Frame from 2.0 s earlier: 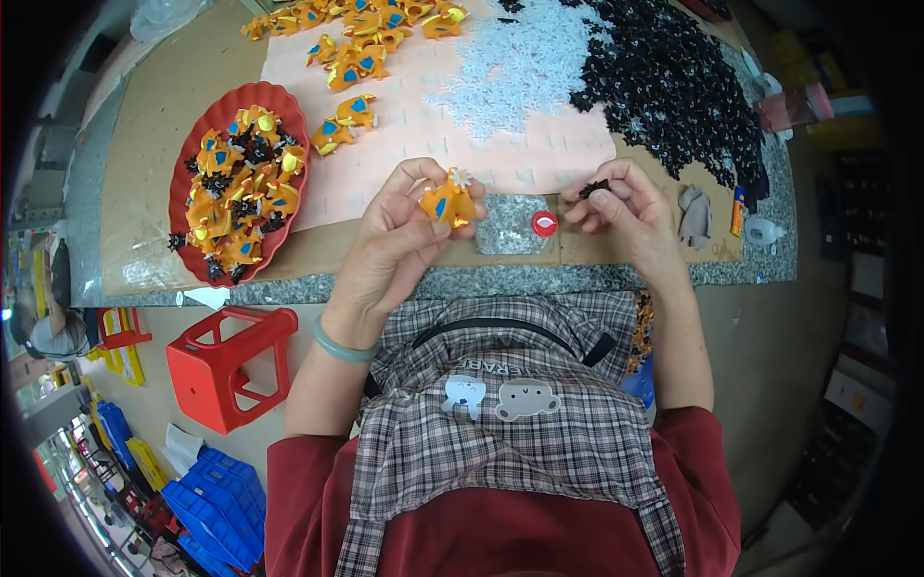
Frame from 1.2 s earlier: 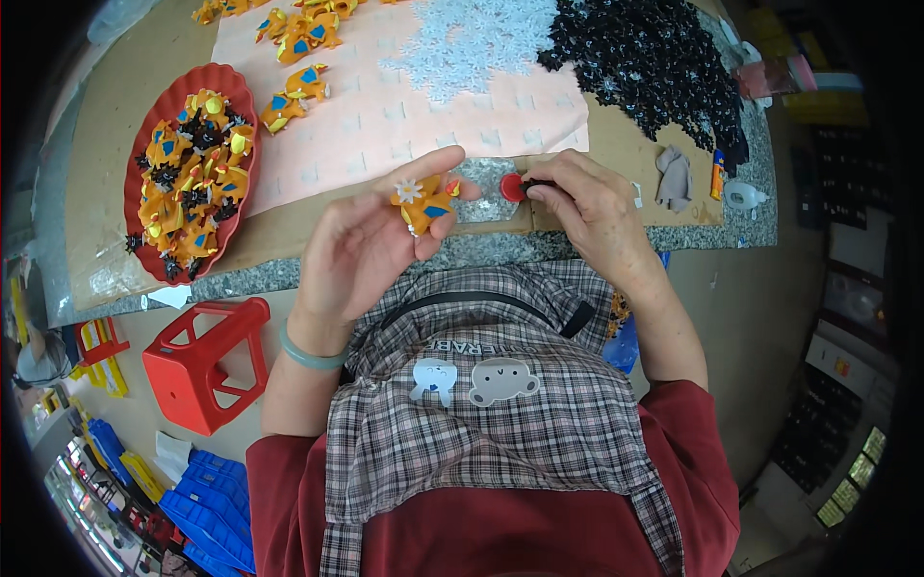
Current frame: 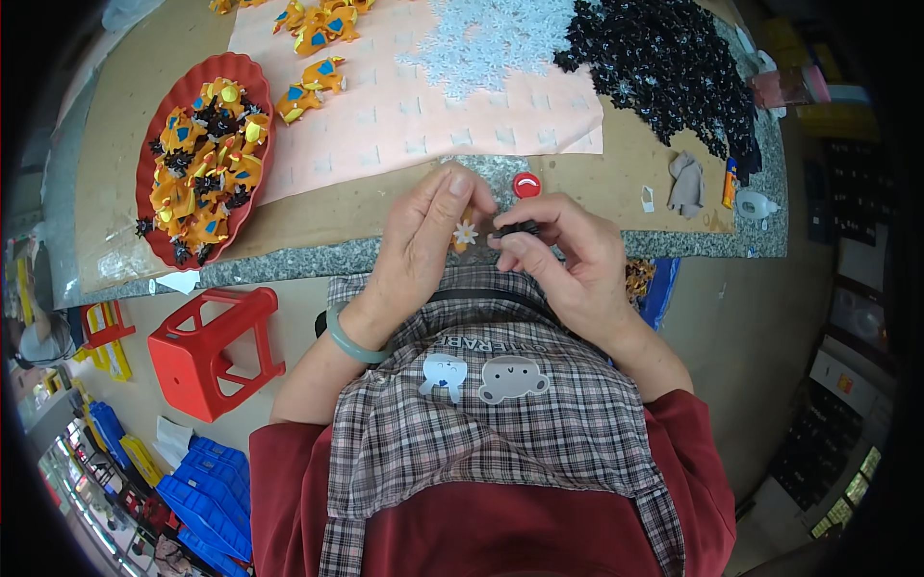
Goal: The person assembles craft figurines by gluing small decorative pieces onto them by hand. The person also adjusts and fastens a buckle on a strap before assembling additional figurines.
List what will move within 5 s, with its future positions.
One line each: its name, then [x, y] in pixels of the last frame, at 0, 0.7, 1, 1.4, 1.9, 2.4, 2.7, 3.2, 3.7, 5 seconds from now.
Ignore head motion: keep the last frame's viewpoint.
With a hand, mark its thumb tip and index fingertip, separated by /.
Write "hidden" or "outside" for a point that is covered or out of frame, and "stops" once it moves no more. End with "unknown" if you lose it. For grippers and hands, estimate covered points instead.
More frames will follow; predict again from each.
black spiky plastic piece: [518, 229] [495, 243] [491, 251] [487, 264] [479, 239] hidden hidden hidden hidden hidden
orange dragon figurine: [297, 101] [297, 101] [297, 101] [297, 101] [297, 101] [297, 101] [316, 98] [350, 94] [361, 126] [464, 177]
left hand: [460, 174]/[484, 208] [472, 181]/[481, 221] [474, 185]/[468, 218] [489, 200]/[469, 232] [466, 181]/[455, 206] [229, 95]/[226, 58] [306, 99]/[340, 60] [344, 102]/[366, 29] [379, 132]/[374, 80] [501, 171]/[511, 182]
right hand: [511, 235]/[504, 217] [488, 253]/[484, 233] [491, 264]/[495, 246] [491, 275]/[499, 260] [480, 255]/[478, 226] [537, 208]/[538, 168] [579, 158]/[577, 136] [611, 84]/[626, 66] [622, 73]/[621, 58] [522, 155]/[494, 151]

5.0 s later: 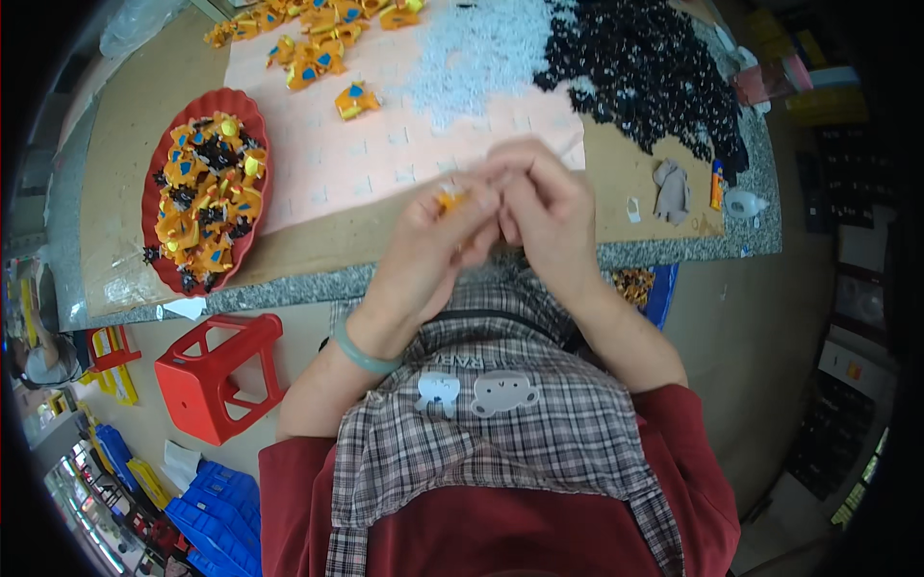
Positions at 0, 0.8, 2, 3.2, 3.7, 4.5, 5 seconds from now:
orange dragon figurine: [450, 202] [413, 230] [465, 270] [441, 229] [453, 245] [443, 251] [433, 240]
black spiky plastic piece: hidden [568, 264] [527, 257] [533, 205] [532, 219] [478, 264] [473, 270]
left hand: [485, 195]/[495, 204] [415, 202]/[429, 205] [504, 274]/[501, 256] [444, 232]/[464, 195] [449, 205]/[478, 222] [459, 213]/[468, 242] [461, 216]/[457, 241]
right hand: [505, 177]/[478, 175] [568, 270]/[568, 243] [529, 269]/[521, 249] [539, 209]/[533, 194] [531, 228]/[523, 212] [481, 267]/[475, 248] [484, 284]/[480, 261]

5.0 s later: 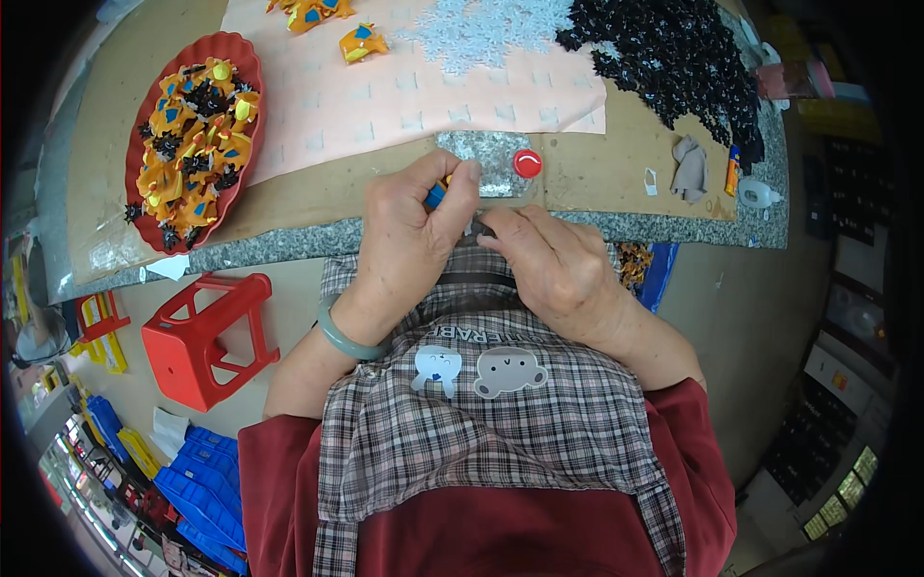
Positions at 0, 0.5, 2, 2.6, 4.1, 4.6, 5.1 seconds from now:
orange dragon figurine: [362, 43] [362, 43] [354, 62] [388, 118] [441, 169] [438, 163] [443, 161]
black spiky plastic piece: hidden hidden hidden hidden [497, 150] [560, 165] [551, 165]
left hand: [473, 169]/[465, 196] [469, 165]/[459, 183] [367, 72]/[361, 35] [386, 107]/[400, 82] [481, 170]/[480, 146] [424, 156]/[467, 118] [458, 167]/[476, 124]
right hand: [493, 245]/[491, 218] [486, 239]/[481, 210] [586, 55]/[585, 33] [596, 47]/[593, 32] [506, 154]/[498, 136] [558, 173]/[548, 155] [553, 170]/[547, 153]

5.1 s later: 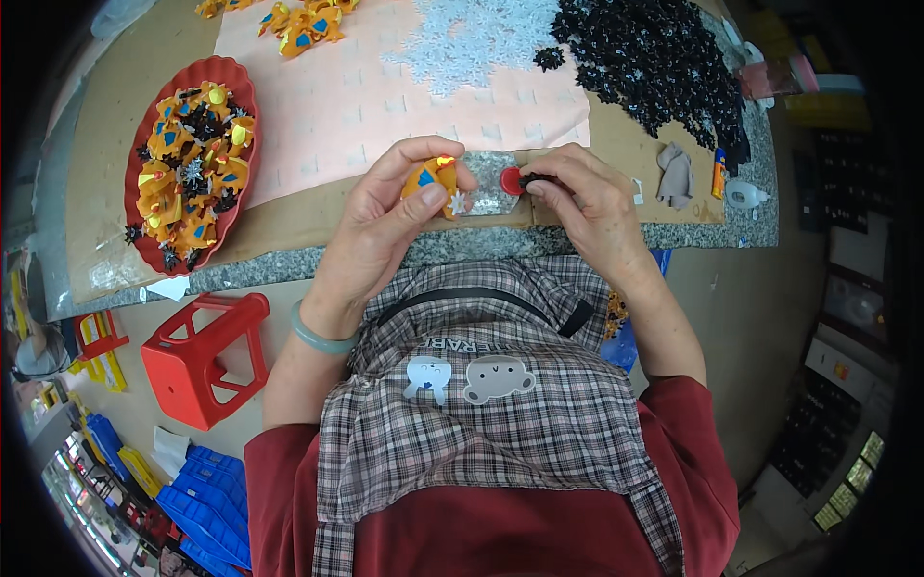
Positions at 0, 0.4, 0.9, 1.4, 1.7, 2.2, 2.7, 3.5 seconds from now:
orange dragon figurine: [432, 182] [430, 186] [442, 221] [454, 223] [454, 224] [436, 199] [418, 194] hidden
black spiky plastic piece: [537, 180] [535, 181] [550, 182] [485, 231] [480, 234] [470, 238] [456, 234] hidden
left hand: [446, 188]/[462, 145] [437, 186]/[465, 160] [460, 168]/[473, 191] [462, 164]/[471, 199] [463, 166]/[469, 197] [473, 173]/[465, 188] [435, 164]/[429, 173] [172, 117]/[165, 102]
right hand: [539, 184]/[533, 169] [539, 185]/[533, 170] [545, 191]/[537, 181] [483, 238]/[478, 216] [479, 244]/[478, 223] [481, 250]/[481, 229] [474, 239]/[465, 211] [584, 94]/[582, 86]

